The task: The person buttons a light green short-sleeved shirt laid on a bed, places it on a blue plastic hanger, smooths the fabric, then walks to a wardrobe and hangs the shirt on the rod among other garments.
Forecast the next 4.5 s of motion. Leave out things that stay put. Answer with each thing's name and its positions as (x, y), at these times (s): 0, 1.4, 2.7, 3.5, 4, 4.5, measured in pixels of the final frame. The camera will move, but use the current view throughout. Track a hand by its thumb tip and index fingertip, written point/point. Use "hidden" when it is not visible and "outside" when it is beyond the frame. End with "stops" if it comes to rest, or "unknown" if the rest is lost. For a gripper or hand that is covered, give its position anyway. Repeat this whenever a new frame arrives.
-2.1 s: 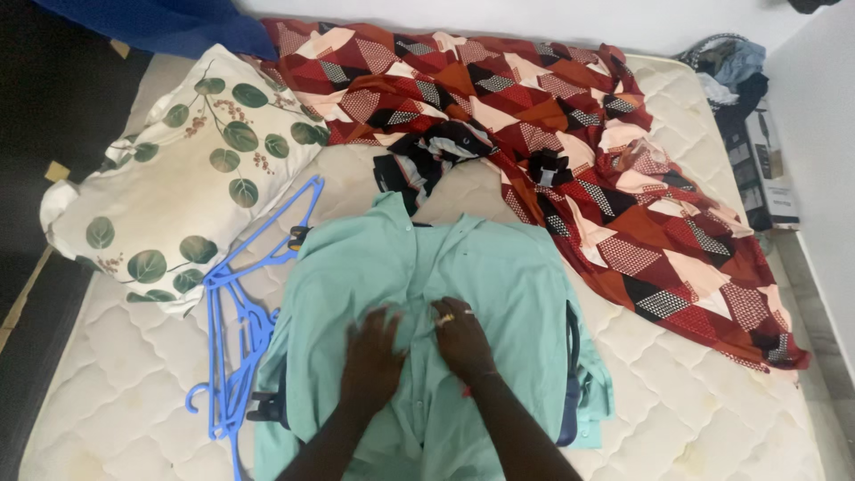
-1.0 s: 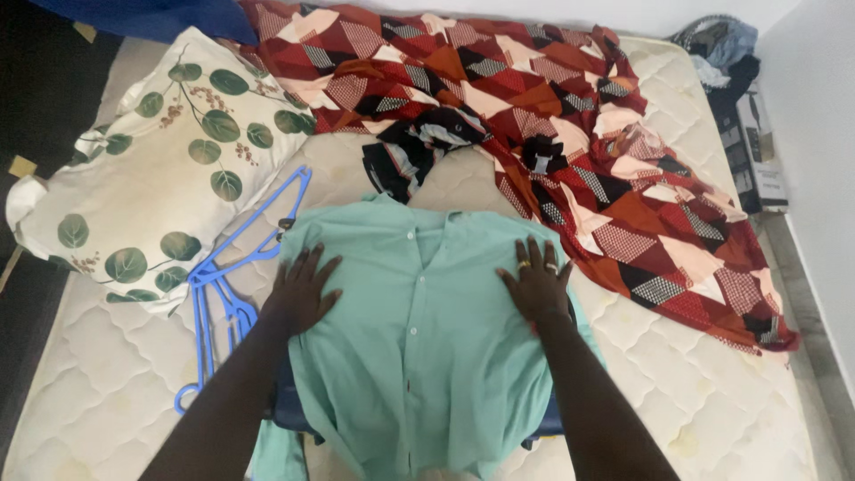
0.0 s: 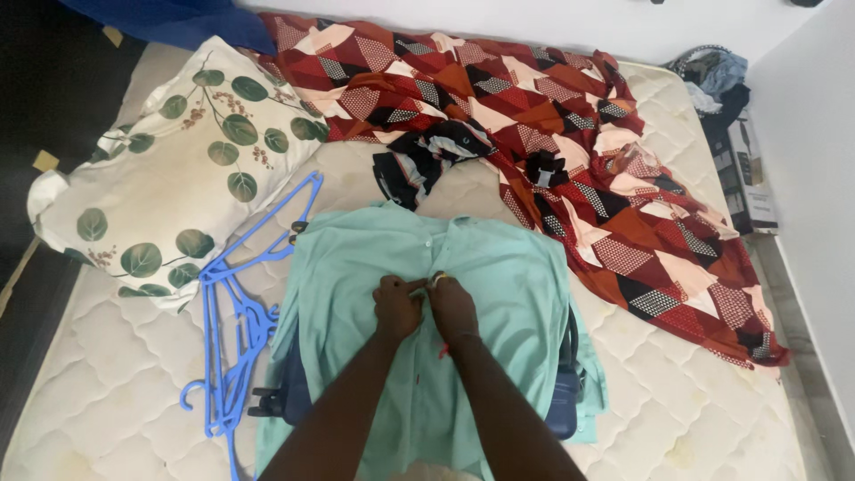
left hand: (418, 299)/(423, 282) (362, 327)/(350, 303) (406, 340)/(392, 300) (410, 309)/(410, 280) (423, 315)/(427, 300) (429, 316)/(422, 312)
right hand: (434, 288)/(436, 285) (450, 322)/(446, 308) (538, 332)/(557, 303) (429, 311)/(445, 301) (440, 304)/(440, 302) (444, 309)/(444, 310)

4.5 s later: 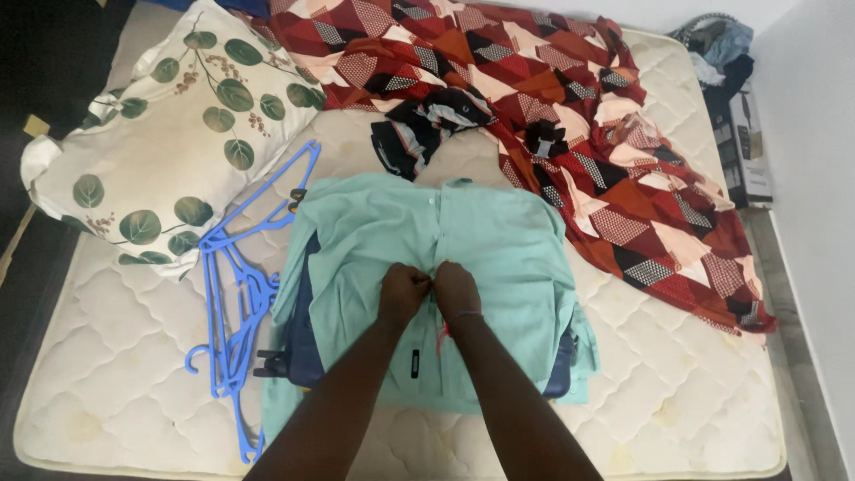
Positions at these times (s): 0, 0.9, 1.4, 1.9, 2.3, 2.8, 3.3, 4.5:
light green button-up shirt: (434, 291) (434, 290) (432, 297) (431, 300) (431, 306) (432, 308) (435, 316) (435, 336)
left hand: (430, 284)/(423, 280) (410, 277)/(407, 273) (397, 325)/(380, 282) (387, 307)/(394, 301) (393, 343)/(385, 338) (406, 331)/(402, 288) (401, 338)/(394, 298) (414, 326)/(400, 283)
right hand: (444, 278)/(445, 279) (450, 274)/(456, 276) (466, 297)/(466, 286) (466, 303)/(461, 279) (463, 315)/(467, 295) (457, 320)/(465, 283) (466, 320)/(470, 296) (466, 311)/(480, 277)

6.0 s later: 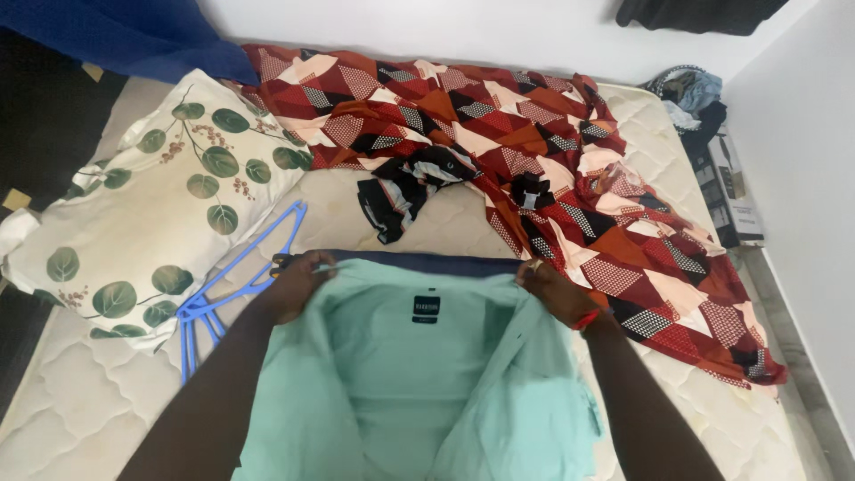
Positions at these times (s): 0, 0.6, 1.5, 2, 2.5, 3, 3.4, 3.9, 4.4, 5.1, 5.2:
blue plastic hanger: (200, 341) (200, 341) (200, 341) (200, 341) (200, 341) (200, 341) (20, 417) outside outside outside outside
left hand: (336, 275)/(336, 270) (396, 311)/(373, 281) (366, 283)/(368, 276) (246, 360)/(252, 352) (140, 463)/(154, 450) (190, 464)/(201, 454) (210, 436)/(213, 428) (188, 425)/(205, 419) (150, 396)/(184, 386) (103, 414)/(130, 392) (82, 423)/(120, 399)
right hand: (518, 281)/(520, 282) (462, 309)/(480, 291) (482, 298)/(491, 285) (370, 347)/(372, 341) (223, 412)/(230, 405) (228, 462)/(236, 431) (233, 445)/(233, 443) (182, 434)/(180, 434) (177, 414)/(165, 424) (276, 438)/(268, 430) (290, 444)/(281, 433)

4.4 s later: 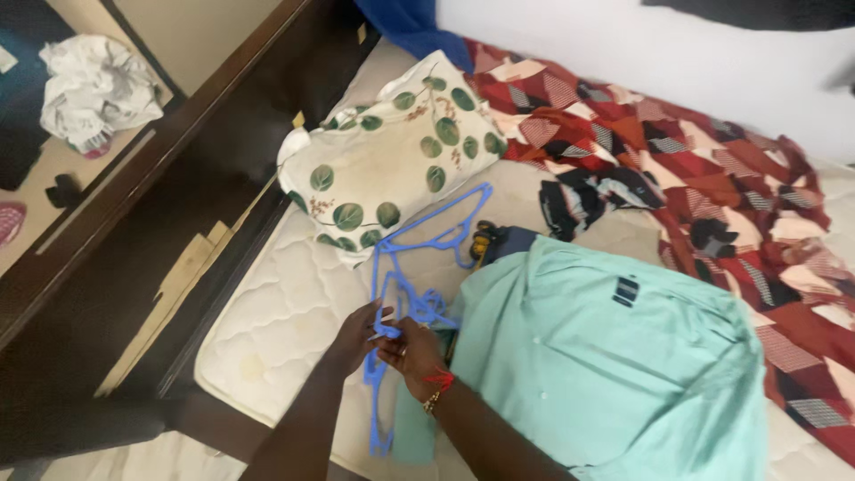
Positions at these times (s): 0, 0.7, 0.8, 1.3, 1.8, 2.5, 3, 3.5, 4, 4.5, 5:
light green button-up shirt: (601, 363) (601, 363) (601, 363) (601, 363) (601, 363) (605, 394) (574, 378) (592, 369) (603, 367) (603, 366) (613, 358)
blue plastic hanger: (397, 305) (435, 342) (445, 346) (507, 395) (623, 332) (652, 299) (667, 300) (694, 282) stops
left hand: (374, 302)/(387, 305) (354, 300)/(361, 292) (344, 301)/(354, 295) (359, 294)/(411, 308) (528, 298)/(534, 301) (563, 280)/(564, 274) (524, 295)/(511, 284) (592, 320)/(586, 320) (593, 318)/(571, 290) (609, 300)/(605, 295) (605, 294)/(586, 278)
right hand: (401, 322)/(389, 326) (499, 370)/(481, 361) (509, 379)/(492, 369) (606, 420)/(581, 400) (696, 356)/(688, 347) (713, 377)/(704, 358) (648, 322)/(644, 304) (602, 311)/(603, 311) (607, 316)/(607, 314) (603, 297)/(598, 290) (667, 328)/(691, 311)

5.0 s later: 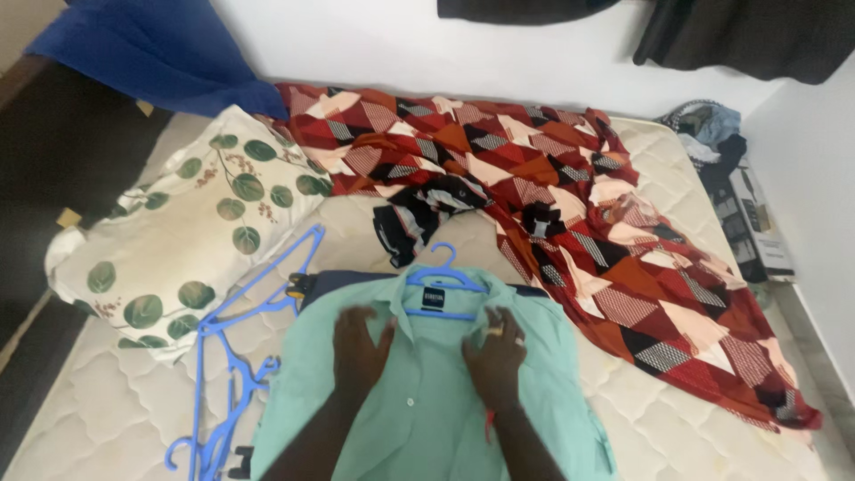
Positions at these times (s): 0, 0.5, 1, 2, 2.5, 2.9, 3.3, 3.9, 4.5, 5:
left hand: (396, 324)/(376, 313) (349, 283)/(355, 272) (381, 286)/(371, 260) (431, 328)/(431, 317) (418, 327)/(418, 317) (420, 318)/(419, 310) (420, 316)/(419, 310) (423, 317)/(423, 309) (391, 333)/(366, 302) (394, 391)/(402, 393)
right hand: (464, 339)/(481, 315) (516, 279)/(522, 265) (499, 285)/(508, 279) (502, 291)/(505, 282) (514, 287)/(525, 280) (532, 281)/(521, 271) (531, 292)/(528, 273) (530, 294)/(532, 277) (514, 348)/(517, 323) (436, 378)/(441, 365)

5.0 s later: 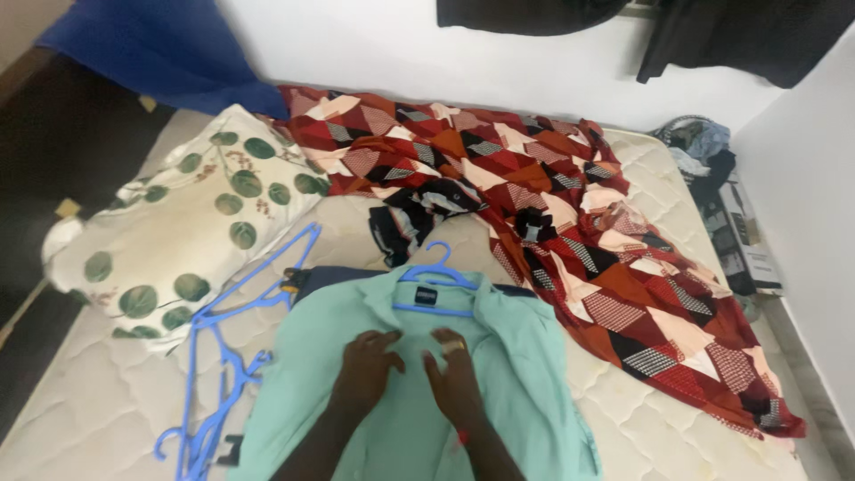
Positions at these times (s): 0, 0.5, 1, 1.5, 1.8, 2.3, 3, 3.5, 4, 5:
light green button-up shirt: (421, 381) (422, 407) (418, 409) (427, 414) (429, 403) (439, 391) (428, 400) (435, 398) (434, 388) (429, 392)
left hand: (387, 367)/(395, 370) (350, 473)/(336, 441) outside outside (397, 382)/(405, 363) (418, 373)/(421, 333) (477, 381)/(474, 370) (472, 324)/(468, 328) (444, 321)/(432, 327) (403, 314)/(407, 307)
right hand: (428, 355)/(433, 344) (407, 311)/(424, 294) (418, 335)/(420, 306) (407, 364)/(428, 330) (410, 373)/(427, 344) outside/(398, 477) outside/(449, 465) outside/(457, 472) (496, 359)/(496, 350) (433, 365)/(439, 335)

